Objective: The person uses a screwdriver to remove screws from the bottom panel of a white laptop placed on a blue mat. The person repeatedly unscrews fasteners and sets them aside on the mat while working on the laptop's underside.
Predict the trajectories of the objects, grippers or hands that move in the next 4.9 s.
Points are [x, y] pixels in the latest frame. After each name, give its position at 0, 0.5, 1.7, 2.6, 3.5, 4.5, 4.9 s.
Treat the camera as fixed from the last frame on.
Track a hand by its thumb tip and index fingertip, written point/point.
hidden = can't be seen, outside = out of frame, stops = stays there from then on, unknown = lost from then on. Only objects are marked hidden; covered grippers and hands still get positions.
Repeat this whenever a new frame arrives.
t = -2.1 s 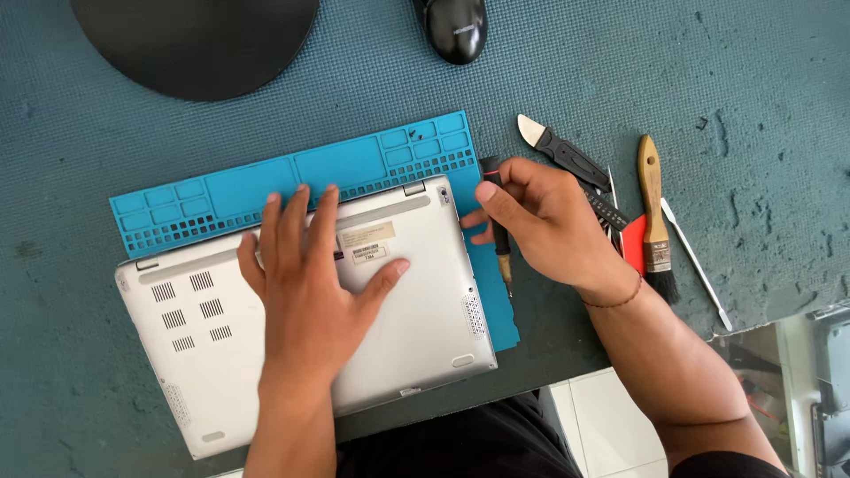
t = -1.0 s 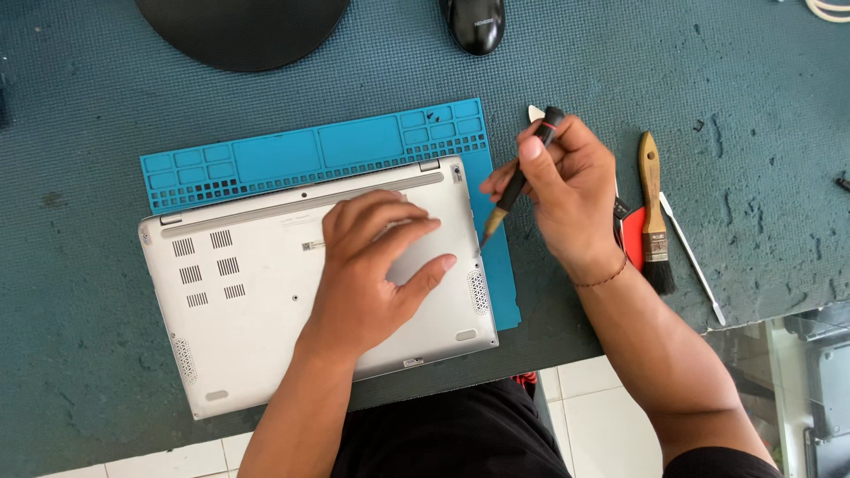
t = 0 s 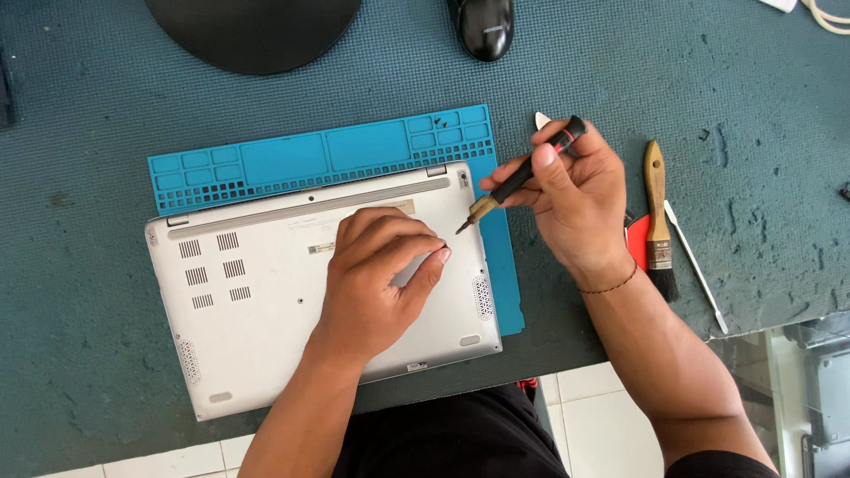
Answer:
black and red screwdriver: [521, 175] [509, 194] [486, 113] [491, 177] [472, 214] [536, 242] [513, 258]
tiny black screw: [445, 246] [449, 246] [424, 234] stops
left hand: [443, 246]/[441, 251] [444, 246]/[444, 243] [427, 247]/[417, 230] [402, 231]/[403, 226] [367, 232]/[371, 221] [430, 247]/[429, 224] [427, 232]/[421, 235]
right hand: [543, 149]/[538, 146] [511, 182]/[516, 171] [479, 114]/[496, 101] [521, 156]/[521, 144] [509, 220]/[533, 204] [535, 245]/[543, 211] [504, 267]/[514, 236]

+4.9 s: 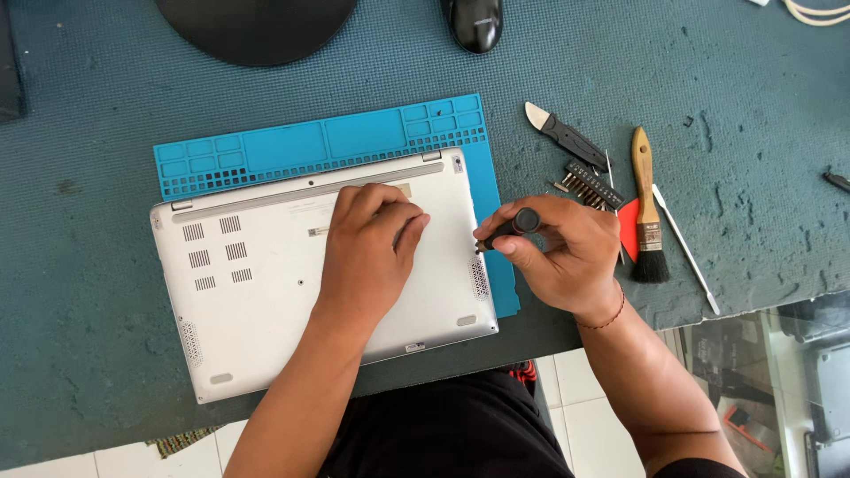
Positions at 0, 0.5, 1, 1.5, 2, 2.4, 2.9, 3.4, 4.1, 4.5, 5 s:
black and red screwdriver: [506, 231] [501, 244] [494, 249] [498, 252] [504, 251] [496, 244] [500, 245] [552, 201] [544, 217] stops
left hand: [423, 213]/[418, 217] [419, 226]/[417, 218] [423, 237]/[419, 220] [421, 236]/[418, 217] [411, 227]/[419, 225] [412, 226]/[419, 226] [407, 223]/[410, 225] [399, 190]/[397, 192] [449, 174]/[420, 158] [465, 156]/[406, 157] [472, 150]/[406, 163]
right hand: [498, 240]/[507, 210] [483, 258]/[499, 229] [477, 261]/[470, 236] [492, 264]/[522, 246] [507, 262]/[515, 245] [481, 257]/[530, 230] [492, 233]/[538, 222] [567, 216]/[581, 207] [488, 278]/[495, 264] [458, 309]/[488, 260] [481, 316]/[486, 297]

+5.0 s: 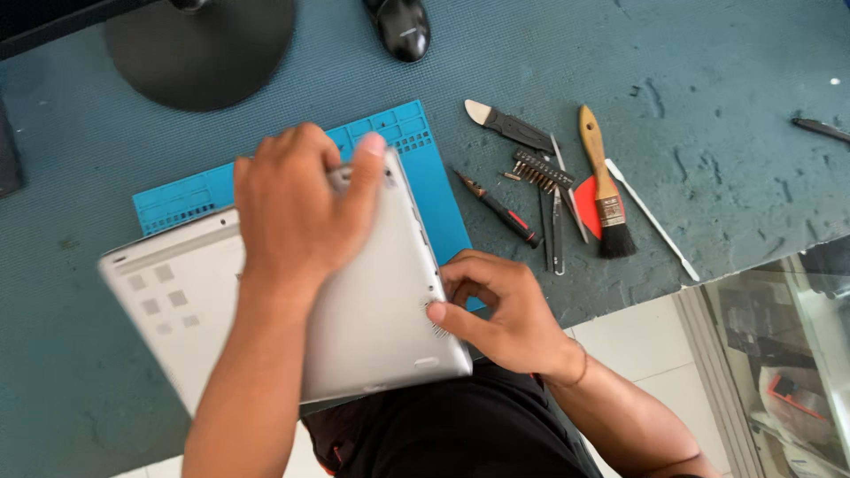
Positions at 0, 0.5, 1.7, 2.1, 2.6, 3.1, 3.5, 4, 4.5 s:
white laptop: [290, 289] [278, 306] [286, 303] [292, 297] [287, 297] [293, 299] [293, 314] [299, 303] [307, 296]
left hand: [388, 156]/[334, 177] [295, 122]/[260, 192] [321, 120]/[282, 185] [320, 219]/[292, 174] [365, 418]/[391, 356] [389, 390]/[403, 357] [388, 400]/[400, 373] [383, 414]/[378, 383] [234, 410]/[223, 411]
right hand: [429, 311]/[434, 293] [387, 372]/[411, 365] [392, 395]/[448, 389] [402, 402]/[452, 380] [397, 378]/[446, 375] [406, 308]/[456, 337] [401, 273]/[455, 303] [423, 237]/[466, 280] [432, 224]/[468, 268]

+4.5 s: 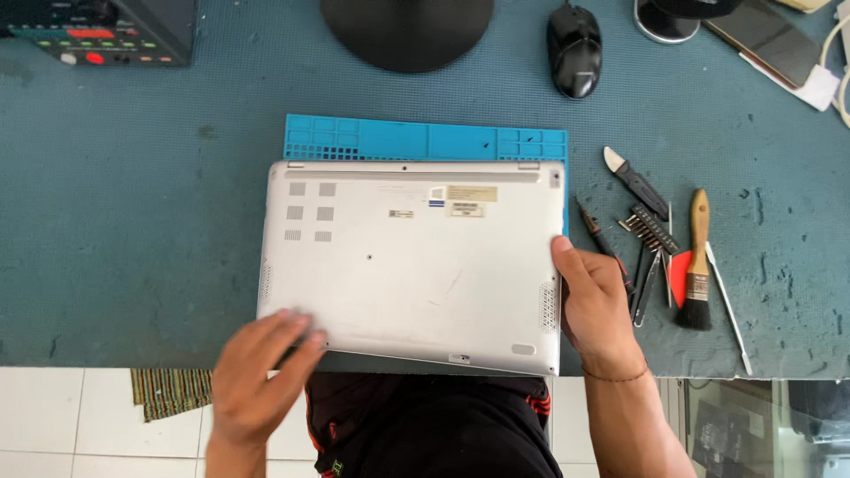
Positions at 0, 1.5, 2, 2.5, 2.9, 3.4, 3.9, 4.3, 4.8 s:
white laptop: [409, 263] [389, 266] [390, 268] [391, 269] [388, 265] [391, 266] [385, 267] [393, 272] [391, 263]
left hand: [323, 341]/[319, 338] [301, 332]/[309, 335] [309, 336]/[318, 340] [284, 356]/[279, 341] [289, 344]/[273, 330] [250, 342]/[223, 320] [243, 312]/[227, 323] [256, 289]/[241, 286] [235, 290]/[249, 249]
right hand: [560, 240]/[582, 289] [431, 333]/[441, 346] [387, 344]/[374, 333] [355, 354]/[346, 348] [341, 345]/[328, 340] [337, 345]/[327, 339] [346, 349]/[329, 342] [353, 365]/[342, 359] [364, 339]/[369, 344]

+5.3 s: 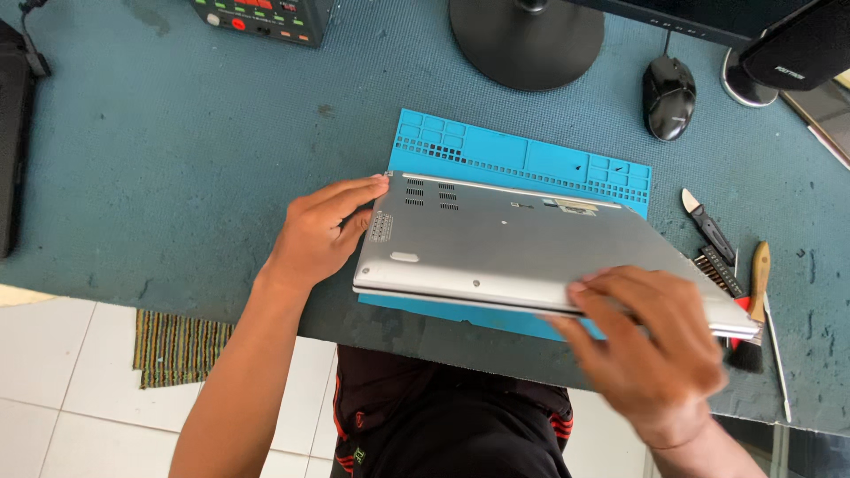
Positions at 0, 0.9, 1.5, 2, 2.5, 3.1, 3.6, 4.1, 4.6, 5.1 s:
white laptop: [539, 250] [534, 264] [513, 279] [494, 287] [484, 276] [478, 264] stops
black and red screwdriver: [674, 276] [674, 276] [674, 276] [674, 276] [674, 276] [674, 276] [725, 279] [722, 307] [705, 302] [698, 296]
left hand: [368, 207]/[382, 188] [434, 399]/[459, 271] [582, 372]/[610, 356] [533, 386]/[552, 374] [517, 356]/[542, 358] [532, 276]/[525, 229] [563, 246]/[532, 185] [627, 326]/[624, 272] [627, 316]/[626, 273] [632, 321]/[625, 273]
right hand: [539, 307]/[569, 295] [601, 331]/[644, 310] [689, 362]/[689, 357] [629, 401]/[640, 369] [614, 380]/[633, 325] [677, 306]/[708, 291] [739, 296]/[744, 289] [740, 315]/[740, 303] [718, 311]/[720, 300] [705, 301]/[711, 293]

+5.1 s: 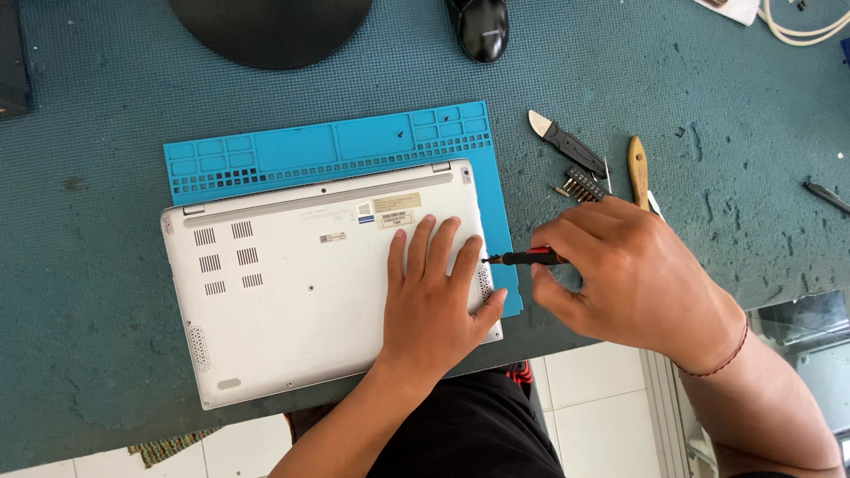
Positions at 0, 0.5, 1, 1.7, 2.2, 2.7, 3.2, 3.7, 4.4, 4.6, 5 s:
black and red screwdriver: [529, 258] [505, 259] [506, 258] [497, 257] [498, 259] [505, 260] stops
right hand: [539, 260]/[542, 250] [508, 264]/[511, 253] [517, 273]/[510, 247] [496, 261]/[526, 254] [508, 261]/[530, 259] [507, 265]/[535, 258] [509, 267]/[544, 259] [508, 269]/[537, 268] [497, 262]/[544, 259] [511, 270]/[531, 261] [501, 285]/[524, 261]

